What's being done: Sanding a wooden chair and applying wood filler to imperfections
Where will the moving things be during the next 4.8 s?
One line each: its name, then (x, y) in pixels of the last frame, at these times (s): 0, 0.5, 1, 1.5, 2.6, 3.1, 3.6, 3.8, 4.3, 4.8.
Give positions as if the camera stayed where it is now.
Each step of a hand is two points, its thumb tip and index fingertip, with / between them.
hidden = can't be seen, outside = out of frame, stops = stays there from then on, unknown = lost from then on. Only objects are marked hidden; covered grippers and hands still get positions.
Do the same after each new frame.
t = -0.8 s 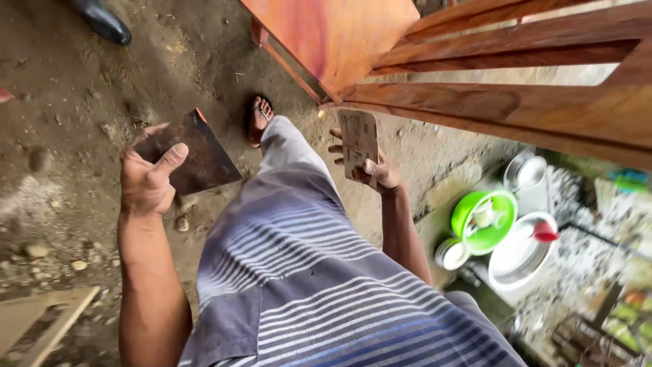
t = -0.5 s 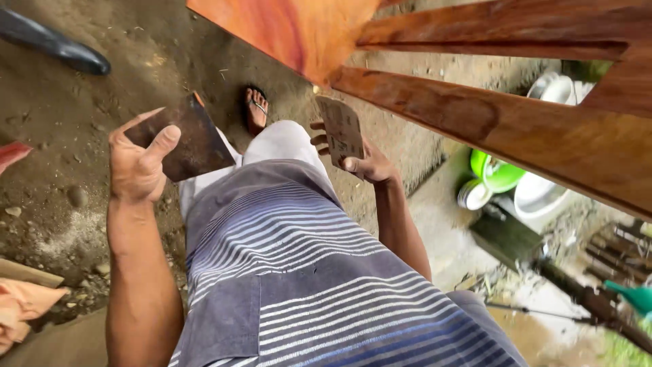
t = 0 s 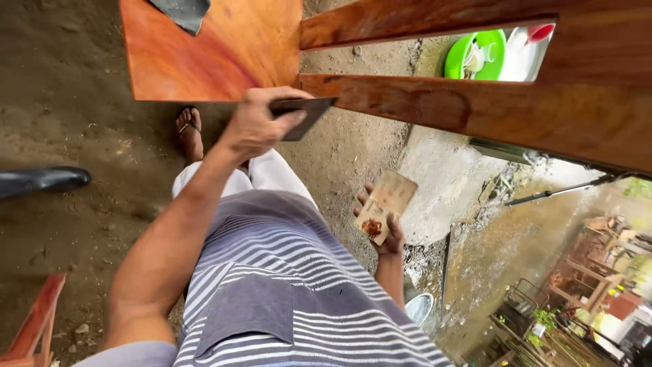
dark metal scraper blade: (305, 114) (403, 81) (397, 79) (405, 64) (412, 88) (411, 88) (405, 83) (403, 84) (406, 85) (407, 89)
sandpaper piece with brown wood filler: (385, 206) (381, 222) (386, 214) (328, 238) (373, 204) (372, 205) (528, 182) (536, 171) (531, 169) (529, 168)
left hand: (306, 115)/(313, 100) (411, 80)/(425, 71) (399, 77)/(420, 71) (411, 62)/(440, 54) (417, 85)/(438, 77) (417, 86)/(438, 76) (417, 93)/(443, 79) (418, 96)/(442, 81) (424, 95)/(445, 82) (422, 100)/(448, 85)
right hand: (389, 214)/(369, 184) (387, 221)/(382, 202) (393, 211)/(382, 195) (337, 235)/(338, 220) (375, 200)/(371, 189) (373, 200)/(370, 188) (534, 193)/(537, 157) (550, 181)/(550, 150) (545, 173)/(545, 144) (541, 171)/(542, 143)

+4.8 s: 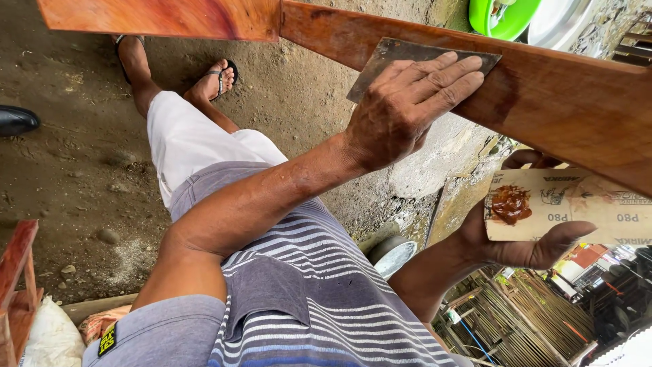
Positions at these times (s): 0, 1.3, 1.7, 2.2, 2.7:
dark metal scraper blade: (420, 71) (401, 139) (289, 96) (326, 90) (394, 53)
sandpaper piece with brown wood filler: (566, 207) (573, 208) (438, 180) (426, 160) (461, 149)
left hand: (438, 89)/(481, 75) (396, 127)/(435, 124) (303, 73)/(293, 52) (336, 90)/(338, 66) (395, 52)/(417, 36)
right hand: (586, 223)/(592, 169) (582, 227)/(605, 179) (461, 185)/(458, 151) (459, 169)/(441, 129) (499, 157)/(479, 117)

